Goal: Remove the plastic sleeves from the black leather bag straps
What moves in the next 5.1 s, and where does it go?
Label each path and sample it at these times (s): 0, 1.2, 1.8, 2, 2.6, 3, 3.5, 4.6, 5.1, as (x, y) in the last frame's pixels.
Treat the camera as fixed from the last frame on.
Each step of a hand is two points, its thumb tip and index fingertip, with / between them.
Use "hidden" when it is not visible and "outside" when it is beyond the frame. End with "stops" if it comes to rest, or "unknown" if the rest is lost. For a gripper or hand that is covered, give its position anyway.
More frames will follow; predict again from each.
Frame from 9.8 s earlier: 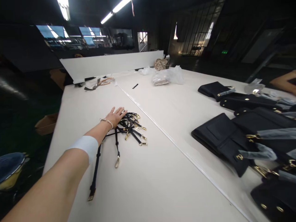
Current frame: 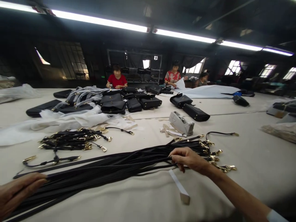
short black strap with gold buckle: (55, 160) (55, 160) (48, 166) (69, 156) hidden outside outside (119, 213) (114, 221)
long black leather strap: hidden hidden (114, 169) (111, 166) (109, 175) (125, 202) (133, 212) (177, 194) (172, 190)
right hand: (171, 157)/(168, 159) (120, 168)/(118, 159) (99, 173)/(102, 175) (103, 161)/(108, 166) (88, 168)/(90, 170) (97, 204)/(105, 213) outside/(87, 189) (134, 189)/(136, 187) (128, 203)/(129, 205)

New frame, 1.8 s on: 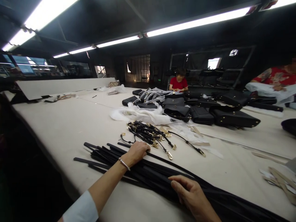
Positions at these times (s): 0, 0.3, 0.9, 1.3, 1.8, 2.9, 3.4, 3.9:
short black strap with gold buckle: (132, 144) (145, 144) outside outside outside outside outside outside
long black leather strap: (185, 188) (187, 186) outside outside outside hidden hidden hidden
left hand: (150, 153)/(150, 152) (150, 141)/(149, 140) (135, 210)/(140, 186) outside outside outside outside outside
right hand: (170, 181)/(168, 182) (180, 173)/(179, 180) (209, 202)/(189, 191) outside outside/(172, 202) outside outside outside

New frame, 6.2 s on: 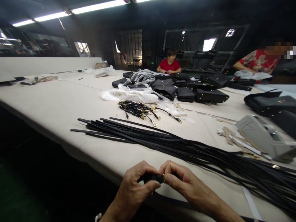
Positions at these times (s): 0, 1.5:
short black strap with gold buckle: (149, 178) (144, 182)
long black leather strap: (194, 205) (184, 198)
left hand: (159, 184)/(159, 179) (151, 173)/(146, 182)
right hand: (164, 174)/(167, 182) (157, 174)/(155, 196)

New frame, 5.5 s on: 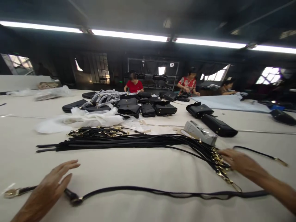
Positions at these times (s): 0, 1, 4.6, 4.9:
long black leather strap: hidden (164, 170) (99, 220) outside
left hand: (73, 174)/(76, 168) (121, 170)/(118, 176) (94, 189)/(103, 183) (94, 186)/(99, 175)
right hand: (219, 155)/(219, 159) (211, 175)/(206, 173) (97, 215)/outside (94, 220)/outside

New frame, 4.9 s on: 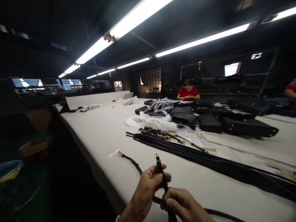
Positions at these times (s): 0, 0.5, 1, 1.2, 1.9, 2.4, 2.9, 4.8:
long black leather strap: (171, 208) (169, 208) (195, 208) (197, 210) (179, 195) (186, 196) (194, 197) hidden
short black strap with gold buckle: (164, 180) (163, 182) (156, 192) (158, 195) (156, 184) (167, 199) (181, 215) hidden
left hand: (164, 173)/(165, 167) (160, 167)/(164, 168) (158, 173)/(164, 170) (160, 177)/(164, 174) (164, 185)/(169, 176) unknown
right hand: (166, 200)/(167, 211) (165, 202)/(164, 215) (176, 182)/(178, 197) (176, 180)/(180, 193) (175, 184)/(177, 199) unknown

